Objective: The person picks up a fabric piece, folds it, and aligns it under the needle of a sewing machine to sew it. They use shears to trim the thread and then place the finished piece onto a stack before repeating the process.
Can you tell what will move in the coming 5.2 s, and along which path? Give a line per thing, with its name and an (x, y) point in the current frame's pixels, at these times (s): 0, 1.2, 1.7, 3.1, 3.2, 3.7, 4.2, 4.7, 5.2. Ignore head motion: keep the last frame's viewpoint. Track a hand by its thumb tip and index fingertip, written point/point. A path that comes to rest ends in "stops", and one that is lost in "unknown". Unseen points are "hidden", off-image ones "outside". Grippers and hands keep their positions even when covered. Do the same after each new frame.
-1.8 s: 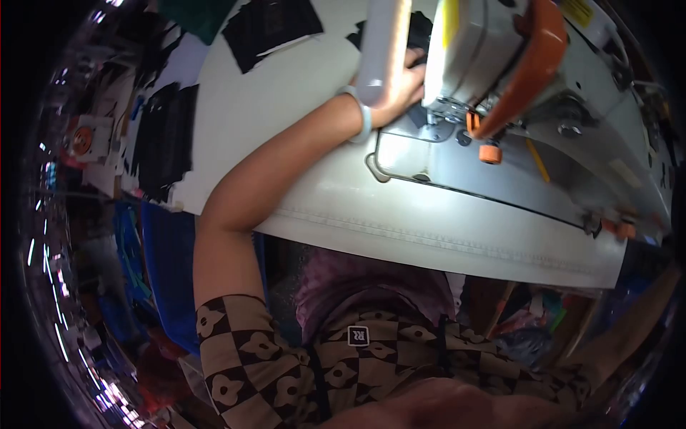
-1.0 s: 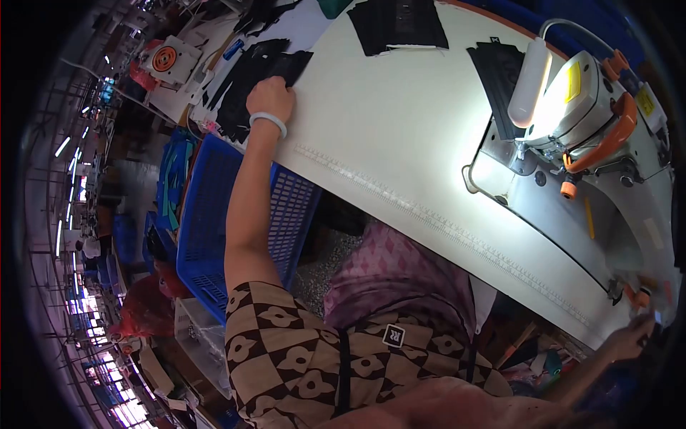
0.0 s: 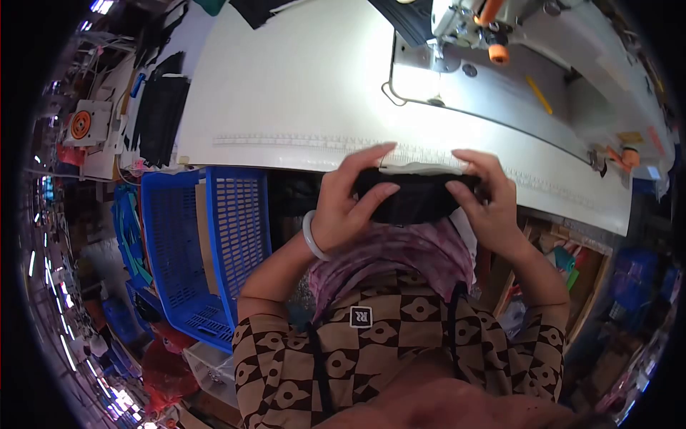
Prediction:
black fabric piece with glossy lettering: (411, 16) (411, 16) (411, 16) (411, 16) (411, 16) outside outside outside outside
black fabric piece with glossy lettering: (416, 196) (409, 141) (407, 140) (410, 84) (408, 77) (412, 80) (412, 80) (408, 68) (408, 55)
pink thread snips: hidden (457, 135) (466, 113) (473, 80) hidden hidden hidden (479, 141) (476, 127)
left hand: (391, 185)/(388, 141) (409, 79)/(403, 61) (423, 125)/(446, 88) (425, 44)/(422, 32) (413, 14)/(409, 5) outside outside (430, 129)/(441, 112) (428, 111)/(438, 96)
right hand: (451, 187)/(454, 158) (443, 132)/(439, 107) (474, 98)/(453, 82) (487, 93)/(470, 77) (496, 90)/(489, 80) (489, 54)/(489, 51) (503, 77)/(507, 72) (469, 125)/(459, 112) (473, 109)/(459, 97)

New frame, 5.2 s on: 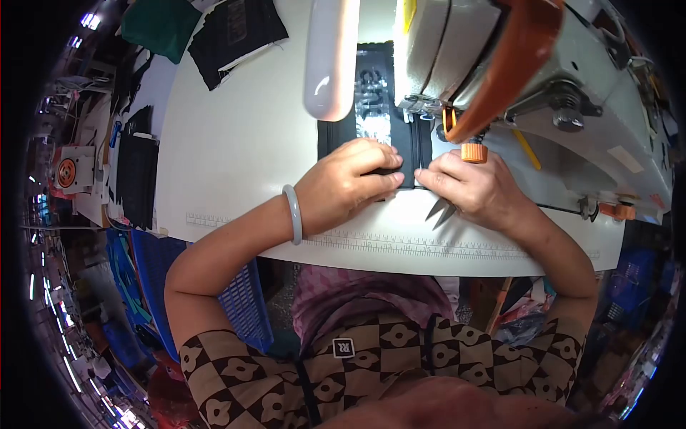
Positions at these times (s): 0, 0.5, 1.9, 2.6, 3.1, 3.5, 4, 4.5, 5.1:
black fabric piece with glossy lettering: (373, 109) (377, 56) (332, 147) (333, 142) (333, 143) (332, 140) (345, 96) (326, 96) (370, 203)
pink thread snips: (444, 209) (440, 163) (443, 171) (447, 192) (444, 186) (444, 205) (441, 175) (443, 167) (442, 176)
left hand: (389, 196)/(400, 179) (387, 132)/(393, 121) (382, 155)/(397, 134) (381, 185)/(403, 168) (382, 185)/(408, 172) (381, 180)/(402, 169) (378, 141)/(396, 131) (376, 128)/(392, 116) (391, 158)/(400, 134)
right hand: (442, 185)/(425, 176) (456, 163)/(420, 121) (447, 153)/(422, 134) (443, 175)/(421, 163) (450, 160)/(427, 147) (437, 181)/(426, 171) (449, 152)/(422, 135) (460, 158)/(424, 126) (457, 160)/(416, 144)

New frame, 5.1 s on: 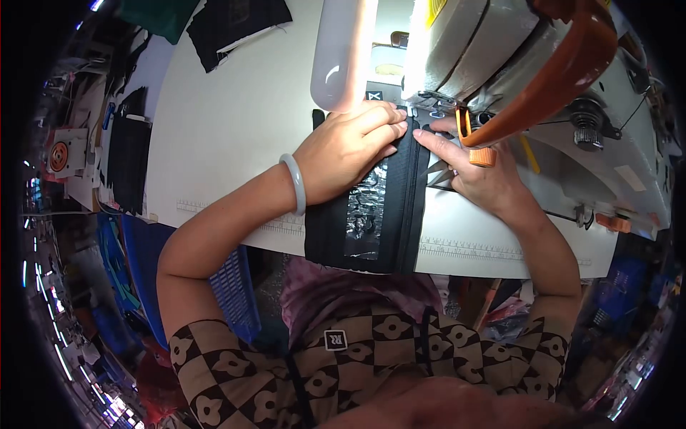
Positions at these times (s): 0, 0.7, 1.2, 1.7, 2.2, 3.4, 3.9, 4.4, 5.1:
black fabric piece with glossy lettering: (367, 195) (375, 161) (377, 98) (385, 49) (339, 150) (341, 88) (377, 44) (363, 8) (385, 47)
pink thread snips: (443, 174) (442, 178) (443, 202) (442, 160) (444, 168) (437, 170) hidden hidden hidden
left hand: (393, 152)/(404, 128) (391, 223)/(397, 169) (393, 153)/(397, 103) (395, 97)/(400, 55) (381, 150)/(387, 118) (379, 97)/(393, 72) (384, 83)/(393, 62) (395, 72)/(406, 50) (138, 179)/(127, 157)
right hand: (459, 159)/(419, 140) (458, 156)/(432, 140) (444, 178)/(430, 170) (465, 159)/(430, 122) (453, 156)/(420, 131) (451, 162)/(422, 133) unknown

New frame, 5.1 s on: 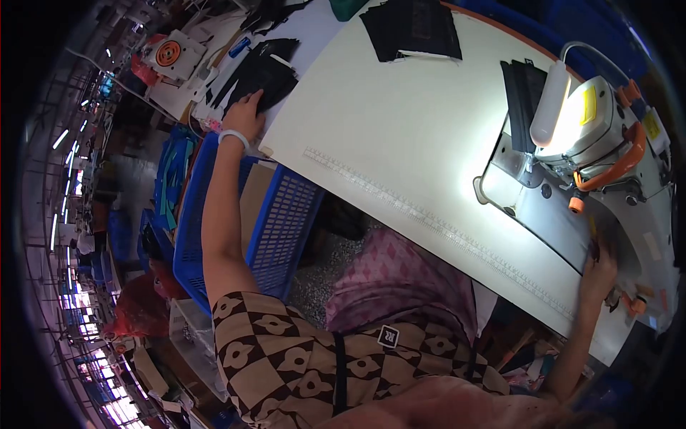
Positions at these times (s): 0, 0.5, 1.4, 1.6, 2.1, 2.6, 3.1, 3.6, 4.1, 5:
black fabric piece with glossy lettering: (268, 82) (321, 84) (258, 60) (410, 120) (454, 272) (453, 296) (457, 300) (456, 300) (451, 304) (453, 308)
small stack of black fabric pieces: (268, 86) (323, 88) (318, 103) stops
left hand: (259, 113)/(258, 89) (315, 116)/(312, 99) (250, 91)/(249, 84) (374, 178)/(375, 166) (445, 246)/(455, 208) (438, 283)/(450, 277) (440, 292)/(448, 286) (437, 294)/(441, 295) (441, 300)/(446, 295) (446, 302)/(439, 292)
right hand: (596, 253)/(602, 231) (597, 265)/(608, 253) (583, 265)/(586, 252) (503, 242)/(502, 221) (489, 267)/(494, 248) (473, 302)/(476, 290) (473, 308)/(476, 299) (470, 312)/(470, 301) (465, 312)/(467, 306) (469, 313)/(470, 309)

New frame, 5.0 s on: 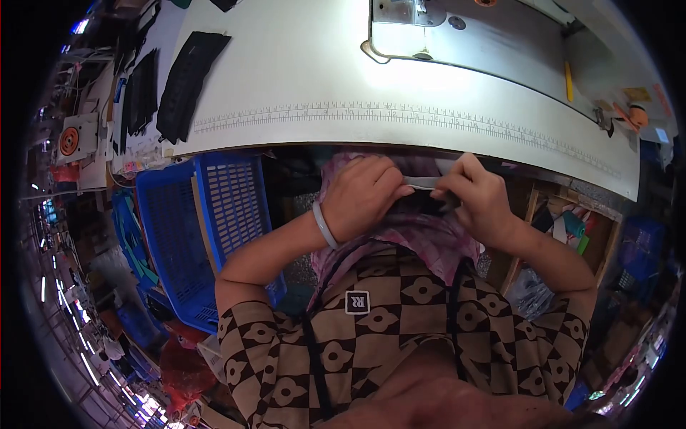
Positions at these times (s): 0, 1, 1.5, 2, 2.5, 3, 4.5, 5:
black fabric piece with glossy lettering: (421, 196) (395, 90) (396, 85) (397, 67) (397, 58) (394, 37) (394, 27) (398, 20)
pink thread snips: hidden (441, 81) (458, 71) (456, 56) (460, 57) hidden (477, 105) (489, 77)
left hand: (408, 192)/(392, 185) (390, 37)/(379, 21) (412, 83)/(428, 44) (418, 62)/(425, 26) (418, 45)/(418, 21) outside (413, 93)/(425, 74) (402, 97)/(431, 75)
right hand: (445, 195)/(443, 188) (429, 83)/(426, 49) (456, 53)/(443, 41) (465, 42)/(442, 25) (469, 47)/(437, 25) (476, 31)/(484, 24) (462, 87)/(449, 71) (483, 43)/(484, 21)

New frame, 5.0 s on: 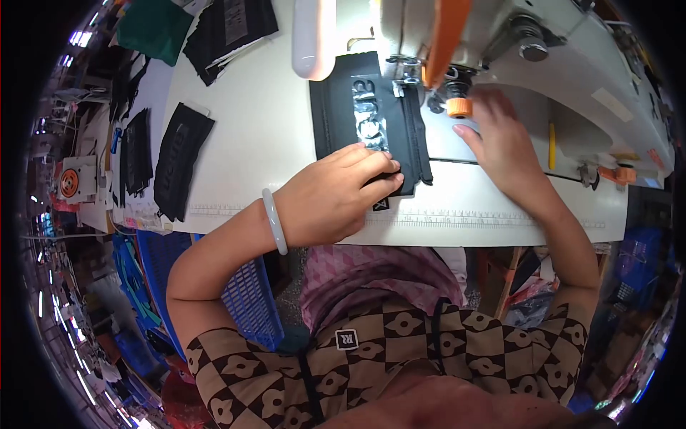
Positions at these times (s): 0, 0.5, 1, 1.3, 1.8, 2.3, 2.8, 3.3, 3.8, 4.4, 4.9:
black fabric piece with glossy lettering: (369, 120) (377, 117) (381, 116) (379, 114) (379, 112) (375, 112) (376, 112) (376, 110) (373, 103) (369, 125) (370, 120)
pink thread snips: (462, 170) (473, 138) (473, 138) (473, 138) (473, 138) (473, 138) (473, 138) (473, 138) (473, 138) (473, 138) (466, 135)
yellow-handled awl: (552, 146) (552, 158) (552, 170) (552, 177) (439, 174) (422, 172) (424, 174) (420, 177) (409, 203) (544, 137) (561, 157)
left hand: (373, 206)/(401, 182) (393, 186)/(402, 173) (397, 174)/(405, 162) (386, 167)/(397, 157) (385, 164)/(397, 154) (385, 165)/(397, 155) (386, 164)/(399, 155) (384, 163)/(394, 154) (378, 150)/(383, 141) (391, 199)/(398, 191) (389, 197)/(401, 184)
right hand: (458, 129)/(462, 103) (545, 155)/(550, 133) (560, 173)/(566, 159) (554, 174)/(557, 175) (437, 181)/(435, 166) (429, 183)/(431, 178) (432, 185)/(432, 177) (417, 182)/(417, 182) (401, 166)/(382, 187) (543, 141)/(536, 116) (465, 147)/(464, 127)

